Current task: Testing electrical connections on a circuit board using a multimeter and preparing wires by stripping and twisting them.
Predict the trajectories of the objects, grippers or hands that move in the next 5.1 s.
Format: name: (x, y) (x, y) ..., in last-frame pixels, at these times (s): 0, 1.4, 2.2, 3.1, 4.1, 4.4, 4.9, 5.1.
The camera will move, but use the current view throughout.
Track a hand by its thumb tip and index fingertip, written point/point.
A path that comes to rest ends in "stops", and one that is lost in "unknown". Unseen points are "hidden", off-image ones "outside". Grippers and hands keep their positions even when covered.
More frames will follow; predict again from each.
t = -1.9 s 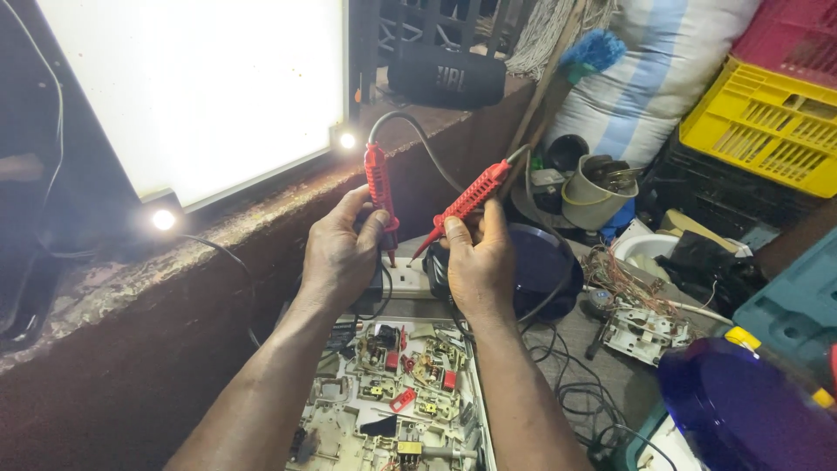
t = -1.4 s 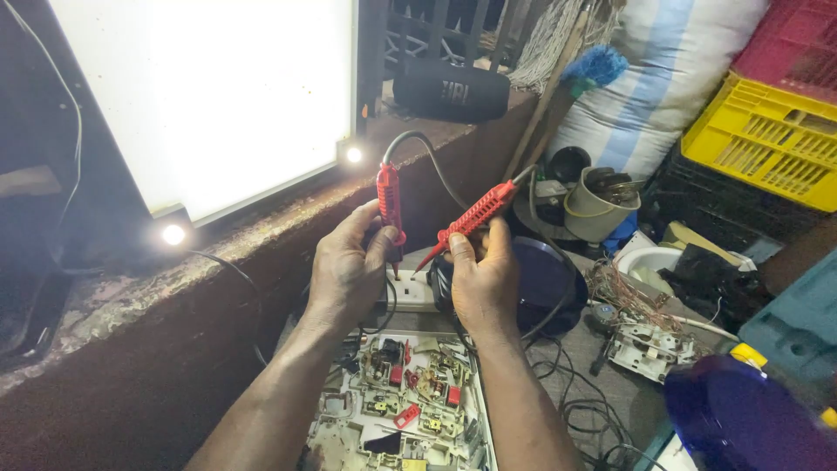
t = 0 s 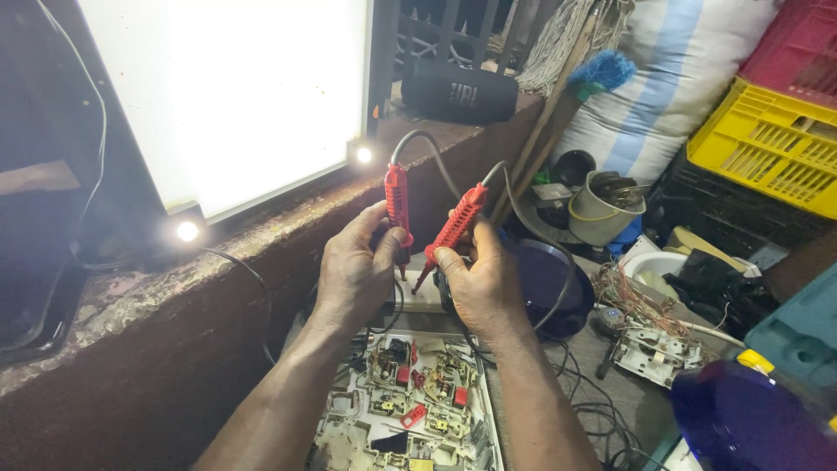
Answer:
right hand: (438, 250)/(454, 213) (429, 252)/(435, 216) (425, 254)/(431, 220) (436, 249)/(446, 214) (448, 238)/(460, 218) (448, 238)/(455, 228) stops

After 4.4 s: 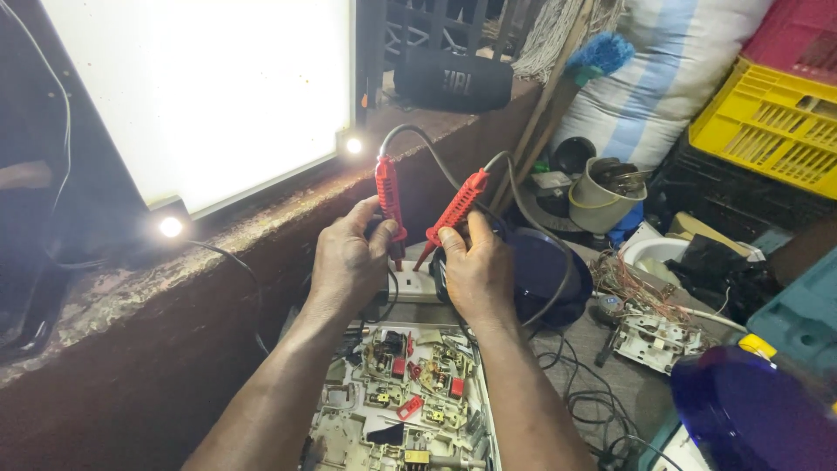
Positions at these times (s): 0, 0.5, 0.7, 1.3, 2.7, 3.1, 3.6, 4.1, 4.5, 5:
left hand: (397, 227)/(396, 195) (399, 230)/(397, 197) (403, 231)/(401, 198) (404, 232)/(402, 198) (403, 233)/(409, 207) (399, 232)/(407, 205) (397, 232)/(405, 206) (395, 231)/(404, 208) (395, 232)/(403, 208) (400, 235)/(402, 199)
right hand: (443, 230)/(450, 220) (445, 232)/(450, 225) (445, 231)/(449, 226) (445, 233)/(449, 223) (441, 235)/(447, 217) (436, 232)/(436, 210) (436, 234)/(437, 215) (455, 222)/(459, 205) (453, 224)/(457, 207) (433, 234)/(442, 218)

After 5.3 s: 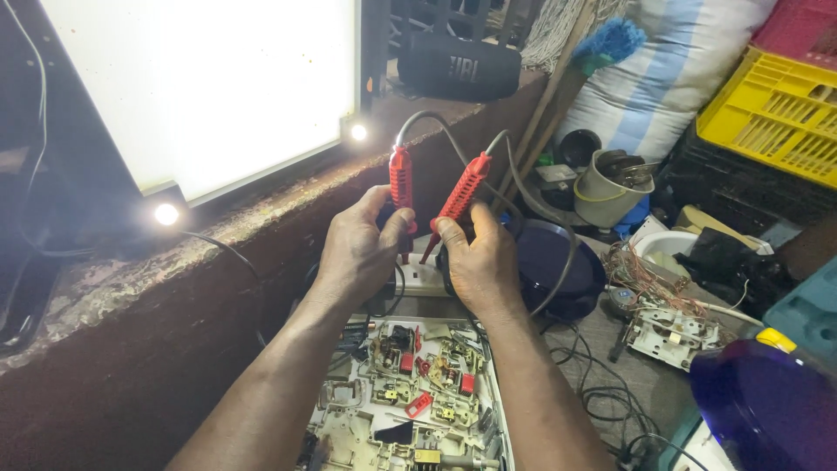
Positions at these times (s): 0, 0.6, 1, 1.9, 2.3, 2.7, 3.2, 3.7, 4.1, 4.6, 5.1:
red test probe: (460, 198) (459, 199) (460, 199) (451, 202) (447, 204) (445, 204) (433, 210) (437, 208) (440, 206) (437, 207) (454, 187)
right hand: (438, 218)/(450, 212) (437, 219)/(447, 217) (437, 219)/(447, 219) (431, 228)/(440, 215) (427, 229)/(436, 216) (425, 228)/(433, 219) (416, 228)/(419, 212) (419, 227)/(424, 212) (419, 226)/(425, 212) (418, 226)/(424, 212) (431, 210)/(441, 193)

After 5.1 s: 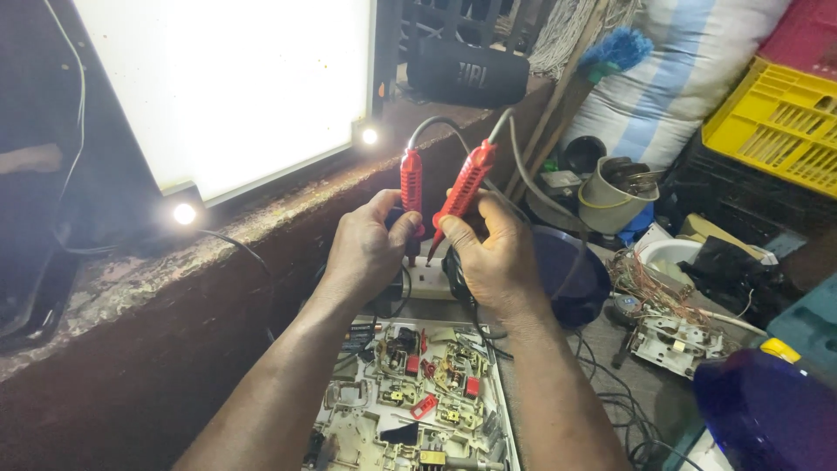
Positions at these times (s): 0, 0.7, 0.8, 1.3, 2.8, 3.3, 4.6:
right hand: (440, 214)/(449, 197) (449, 227)/(457, 218) (450, 227)/(457, 218) (453, 225)/(461, 216) (444, 215)/(450, 208) stops

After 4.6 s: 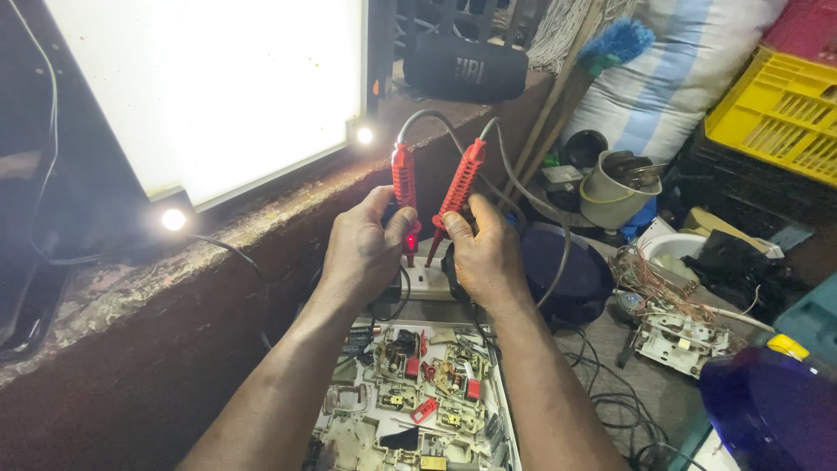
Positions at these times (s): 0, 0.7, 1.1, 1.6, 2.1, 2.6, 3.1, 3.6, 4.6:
red test probe: (404, 188) (404, 188) (404, 189) (403, 189) (405, 187) (404, 187) (417, 193) (444, 218) (720, 196)
red test probe: (459, 188) (460, 187) (457, 189) (459, 188) (459, 188) (460, 188) (522, 163) (523, 154) outside
left hand: (412, 213)/(413, 192) (414, 214)/(413, 191) (413, 214)/(414, 192) (413, 213)/(414, 193) (414, 214)/(414, 192) (414, 215)/(414, 190) (424, 221)/(423, 195) (433, 239)/(437, 215) (695, 336)/(660, 193)
right hand: (445, 214)/(450, 201) (451, 213)/(456, 199) (444, 215)/(446, 203) (451, 214)/(456, 203) (446, 215)/(450, 203) (449, 215)/(452, 206) (491, 181)/(505, 160) (484, 173)/(507, 136) (831, 185)/(743, 93)

